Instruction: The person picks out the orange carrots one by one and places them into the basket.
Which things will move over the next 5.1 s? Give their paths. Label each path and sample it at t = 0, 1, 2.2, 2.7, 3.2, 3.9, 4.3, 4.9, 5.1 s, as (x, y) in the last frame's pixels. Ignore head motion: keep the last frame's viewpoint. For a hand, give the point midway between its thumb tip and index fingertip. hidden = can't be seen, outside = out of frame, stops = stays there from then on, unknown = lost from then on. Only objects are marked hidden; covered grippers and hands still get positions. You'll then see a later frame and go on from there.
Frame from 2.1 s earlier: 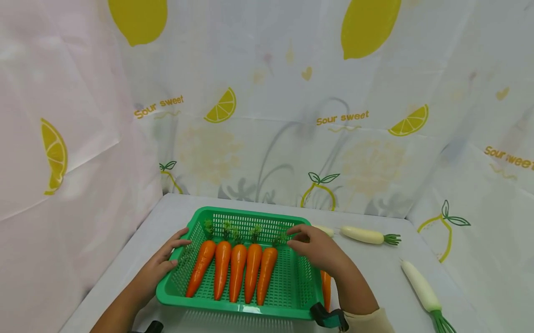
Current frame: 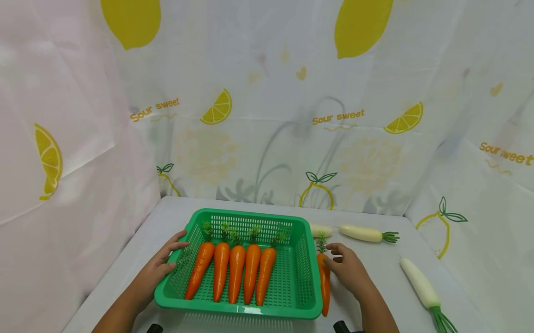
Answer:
orange carrot with green top: (325, 281) (324, 281) (325, 280) (326, 277) (326, 276) (328, 271) stops

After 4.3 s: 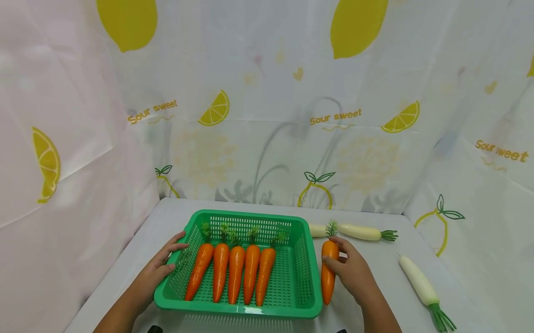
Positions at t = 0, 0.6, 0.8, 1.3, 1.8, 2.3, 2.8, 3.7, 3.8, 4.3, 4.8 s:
orange carrot with green top: (329, 269) (327, 270) (325, 267) (311, 262) (303, 255) (296, 252) (288, 247) (281, 254) (280, 255) (279, 260) (281, 263)
right hand: (321, 247) (320, 246) (317, 243) (301, 237) (292, 232) (285, 231) (278, 228) (271, 234) (270, 235) (270, 240) (271, 243)

